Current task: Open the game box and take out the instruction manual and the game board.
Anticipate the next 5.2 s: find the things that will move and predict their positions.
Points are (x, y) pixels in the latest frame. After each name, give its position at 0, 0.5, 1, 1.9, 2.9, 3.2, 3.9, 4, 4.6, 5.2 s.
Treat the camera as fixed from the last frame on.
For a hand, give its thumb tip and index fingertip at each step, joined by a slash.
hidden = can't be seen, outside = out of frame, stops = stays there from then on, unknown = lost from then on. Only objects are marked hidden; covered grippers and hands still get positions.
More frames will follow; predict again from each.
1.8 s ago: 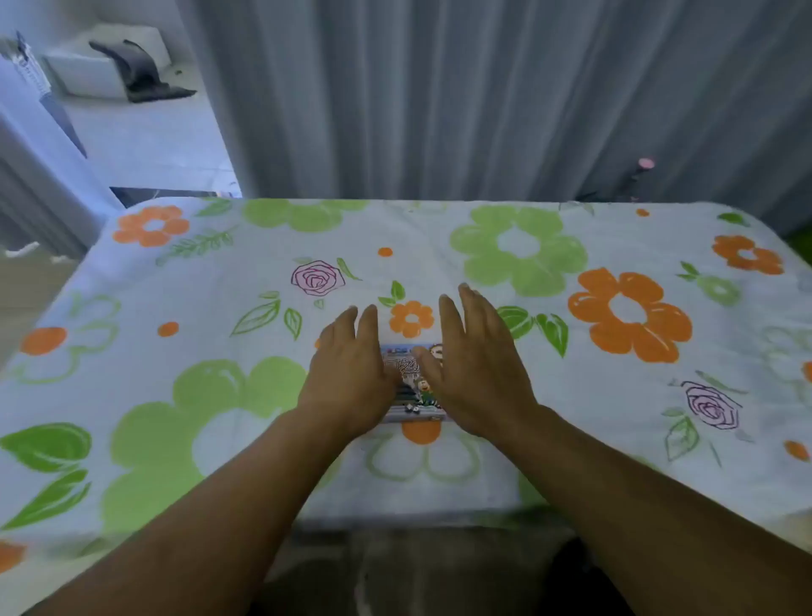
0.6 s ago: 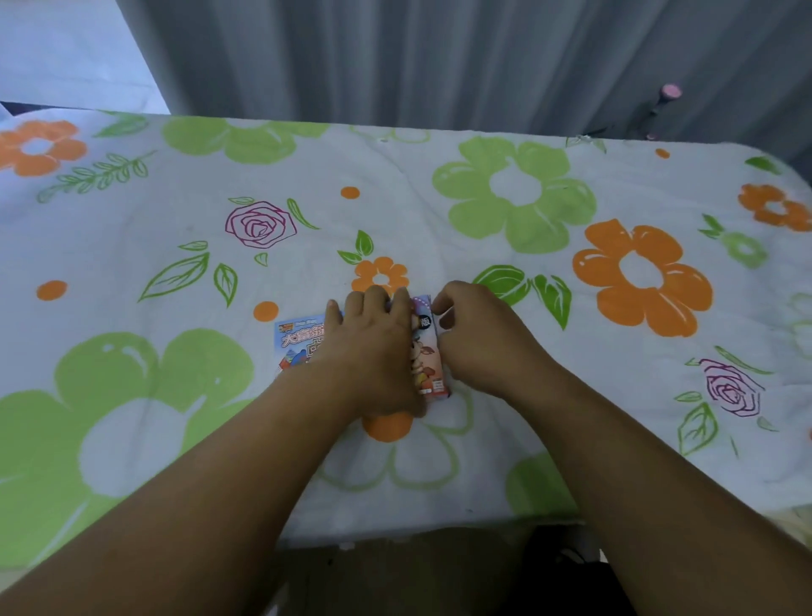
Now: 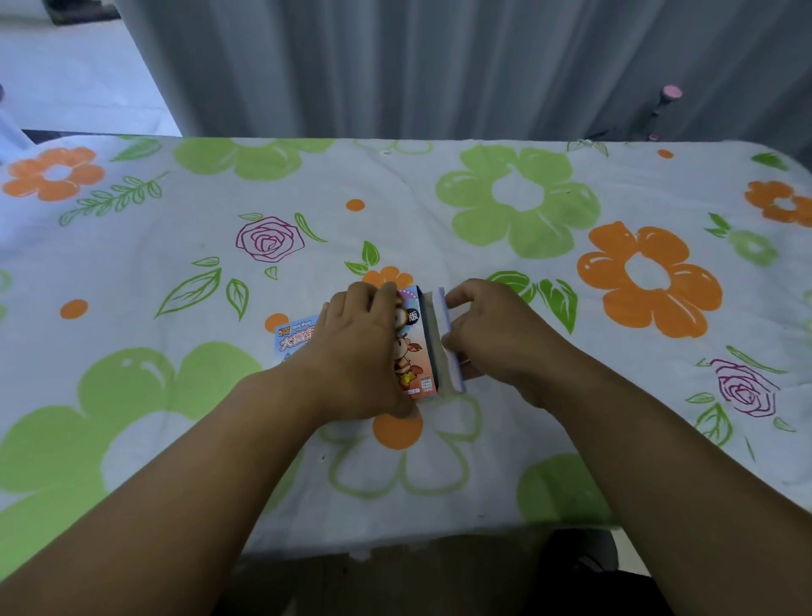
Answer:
colorful cardboard game box: (358, 349) (351, 344) (350, 343) (362, 362) (399, 387) (501, 375) (548, 384) (549, 385) (519, 379) (519, 379)
blue plastic tray: hidden hidden (445, 324) (486, 318) (386, 351) (509, 338) (576, 346) (578, 346) (570, 354) (570, 354)
folding paper game board: hidden hidden hidden (477, 308) (386, 329) (493, 317) (552, 331) (552, 330) (561, 318) (414, 280)
left hand: (419, 416)/(394, 283) (420, 407)/(391, 269) (427, 401)/(392, 262) (423, 415)/(393, 291) (344, 341)/(332, 347) (445, 336)/(437, 326) (517, 365)/(507, 338) (516, 361)/(502, 336) (539, 336)/(516, 327) (378, 319)/(378, 296)
right hand: (454, 337)/(440, 309) (415, 338)/(433, 351) (437, 333)/(446, 328) (547, 309)/(544, 298) (454, 336)/(451, 337) (570, 328)/(568, 332) (625, 339)/(622, 328) (623, 332)/(624, 324) (607, 311)/(622, 328) (461, 277)/(481, 286)

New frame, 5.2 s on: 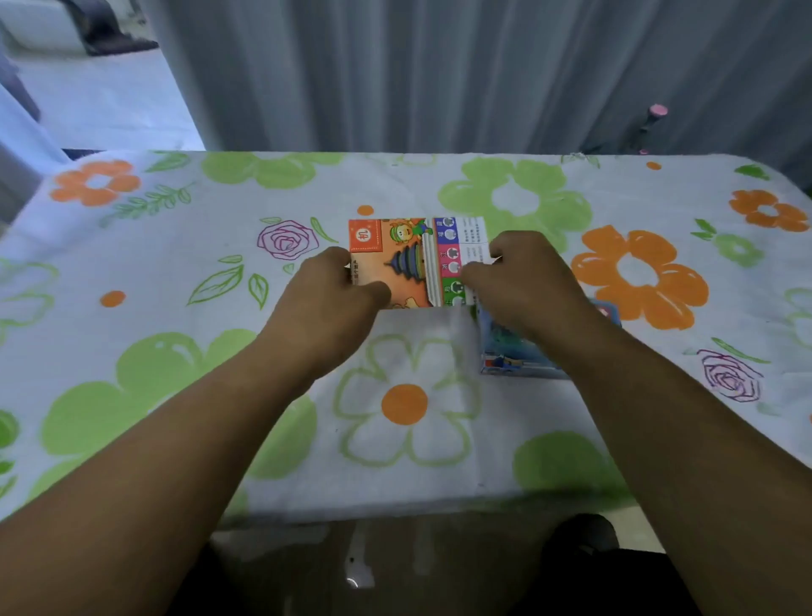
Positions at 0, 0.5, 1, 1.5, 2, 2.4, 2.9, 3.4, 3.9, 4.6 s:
folding paper game board: (419, 263) (353, 284) (337, 317) (357, 291) (338, 313) (330, 317) (350, 336) (354, 307) (343, 314) (331, 356)
left hand: (388, 291)/(388, 277) (300, 291)/(289, 273) (276, 304)/(288, 265) (314, 302)/(321, 315) (298, 316)/(302, 310) (266, 322)/(292, 318) (272, 327)/(288, 327) (244, 279)/(250, 300) (222, 297)/(209, 276) (326, 389)/(314, 324)
right hand: (460, 263)/(478, 271) (393, 263)/(412, 264) (394, 248)/(401, 254) (410, 250)/(422, 241) (411, 254)/(437, 238) (412, 222)/(436, 220) (402, 210)/(411, 255) (427, 226)/(414, 220) (425, 268)/(438, 274) (374, 365)/(372, 331)

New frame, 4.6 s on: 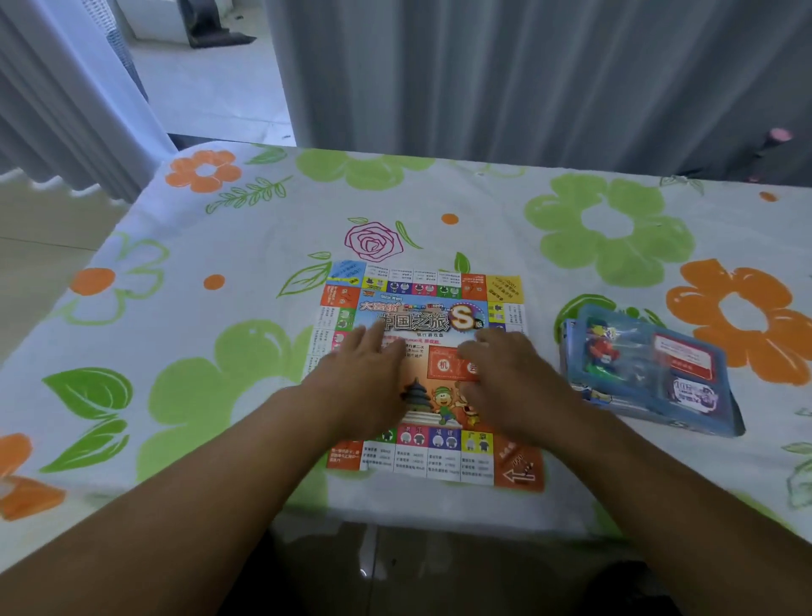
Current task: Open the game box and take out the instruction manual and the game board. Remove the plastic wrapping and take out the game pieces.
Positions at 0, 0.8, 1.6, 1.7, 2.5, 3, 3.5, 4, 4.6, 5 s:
small clear plastic bag: (618, 361) (618, 361) (618, 361) (618, 361) (618, 361) (619, 360) (621, 359) (616, 359) (618, 352) (522, 367)
left hand: (411, 397)/(401, 331) (385, 458)/(401, 358) (378, 457)/(401, 362) (379, 455)/(402, 363) (472, 407)/(464, 338) (527, 410)/(516, 353) (600, 408)/(600, 370) (604, 430)/(604, 384) (596, 400)/(578, 341) (560, 401)/(533, 340)
right hand: (459, 380)/(457, 345) (445, 437)/(440, 360) (445, 446)/(435, 363) (449, 446)/(435, 363) (485, 382)/(494, 341) (561, 372)/(566, 347) (669, 368)/(672, 351) (667, 361)/(670, 339) (644, 317)/(635, 321) (525, 347)/(522, 355)

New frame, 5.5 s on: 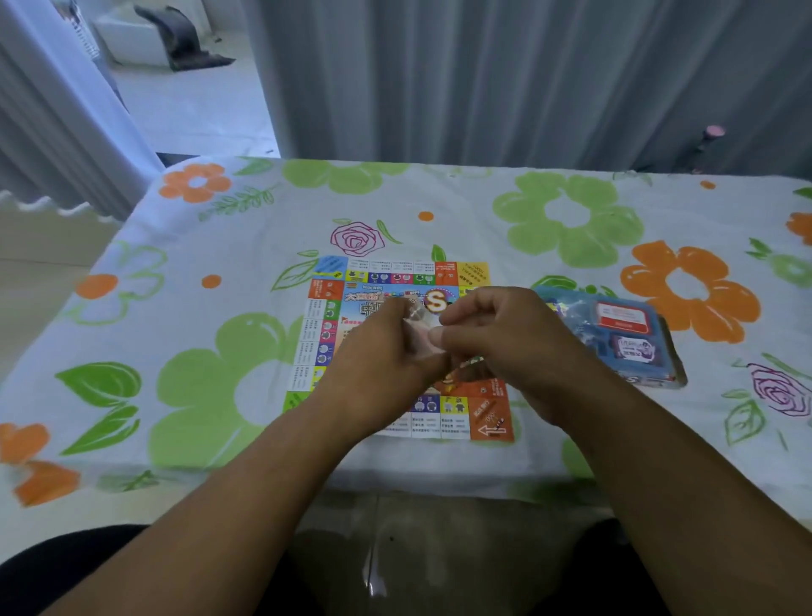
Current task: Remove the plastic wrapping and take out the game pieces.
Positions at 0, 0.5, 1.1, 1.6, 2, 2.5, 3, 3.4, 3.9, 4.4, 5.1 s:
small clear plastic bag: (422, 333) (432, 312) (420, 350) (416, 347) (422, 347) (423, 366) (432, 369) (436, 370) (423, 363) (417, 361) (413, 358)
bunch of red, green and blue game pawns: hidden hidden hidden hidden hidden (419, 385) (435, 373) (447, 378) (443, 383) (421, 388) (421, 388)
left hand: (459, 346)/(427, 321) (466, 336)/(427, 303) (449, 367)/(426, 352) (435, 381)/(422, 354) (427, 385)/(423, 368) (419, 412)/(432, 380) (423, 389)/(437, 368) (428, 371)/(438, 366) (407, 357)/(419, 357) (395, 359)/(401, 367) (387, 349)/(405, 352)
right hand: (437, 340)/(444, 327) (437, 319)/(446, 311) (429, 358)/(418, 354) (418, 367)/(420, 368) (429, 348)/(436, 352) (432, 341)/(428, 362) (436, 354)/(431, 347) (438, 358)/(438, 360) (445, 358)/(442, 366) (439, 388)/(433, 370) (435, 376)/(430, 366)

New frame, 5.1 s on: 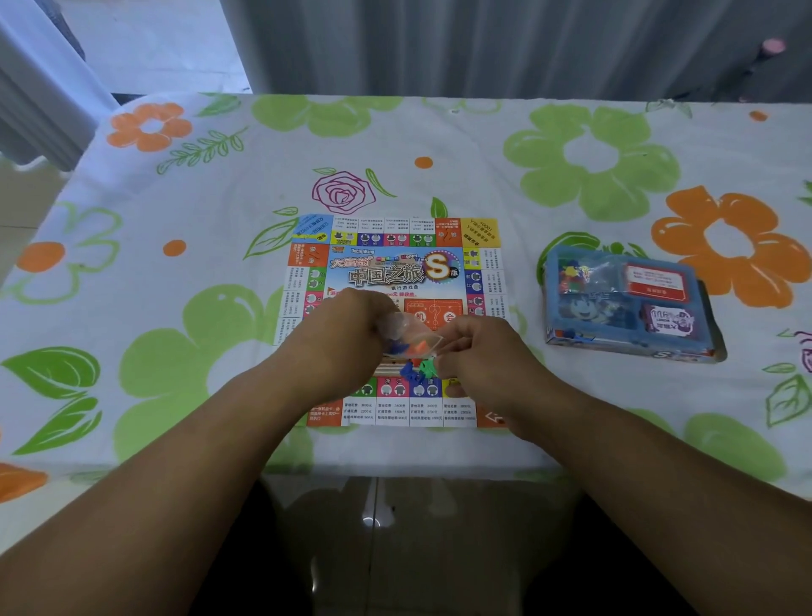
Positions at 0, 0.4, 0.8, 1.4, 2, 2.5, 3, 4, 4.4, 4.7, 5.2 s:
small clear plastic bag: (410, 338) (414, 336) (412, 329) (438, 321) (506, 301) (545, 304) (623, 291) (604, 300) stops
clear bag of tiny multicolored pieces: (587, 276) (587, 276) (587, 276) (587, 276) (587, 276) (587, 276) (587, 276) (589, 272) (639, 255) (647, 227) (643, 221)
left hand: (379, 328)/(400, 332) (389, 337)/(397, 327) (376, 325)/(400, 323) (421, 287)/(423, 311) (483, 281)/(464, 282) (498, 328)/(509, 279) (573, 325)/(580, 291) (582, 341)/(576, 318) (585, 345)/(577, 322) (584, 347)/(580, 320) (582, 338)/(583, 296)
right hand: (435, 357)/(429, 347) (435, 352)/(432, 349) (445, 343)/(440, 347) (454, 327)/(455, 317) (533, 319)/(529, 317) (578, 311)/(569, 314) (668, 301)/(672, 300) (630, 265)/(610, 271) (646, 238)/(641, 223) (681, 203)/(669, 182) (674, 187)/(671, 169)

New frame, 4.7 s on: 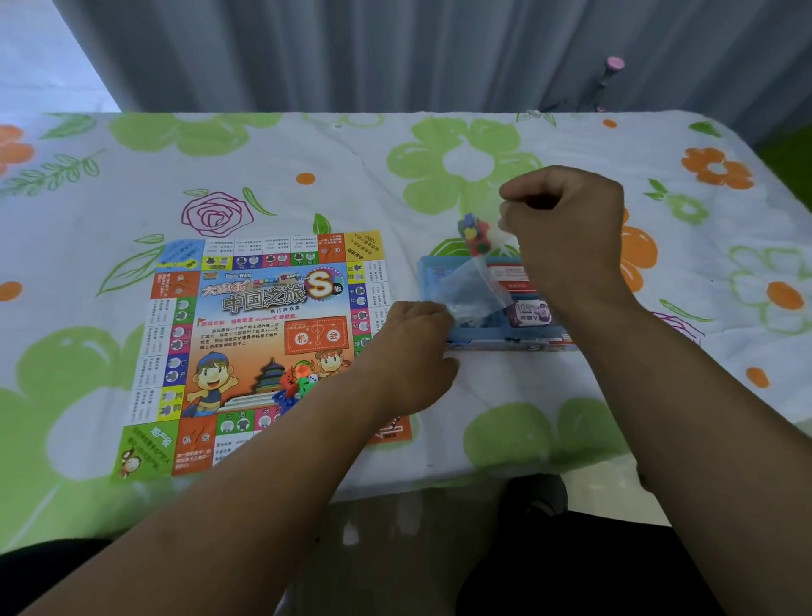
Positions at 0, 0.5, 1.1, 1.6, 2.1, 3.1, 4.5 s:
clear bag of tiny multicolored pieces: (482, 232) (461, 230) (299, 294) (192, 325) (206, 332) (184, 358) (177, 396)
left hand: (455, 351)/(454, 324) (451, 343)/(452, 301) (337, 306)/(315, 277) (238, 337)/(206, 292) (239, 340)/(219, 297) (209, 387)/(203, 355) (144, 406)/(168, 383)
right hand: (514, 207)/(499, 189) (492, 195)/(482, 178) (316, 300)/(320, 271) (218, 325)/(216, 317) (217, 314)/(221, 323) (186, 366)/(194, 366) (214, 404)/(210, 396)

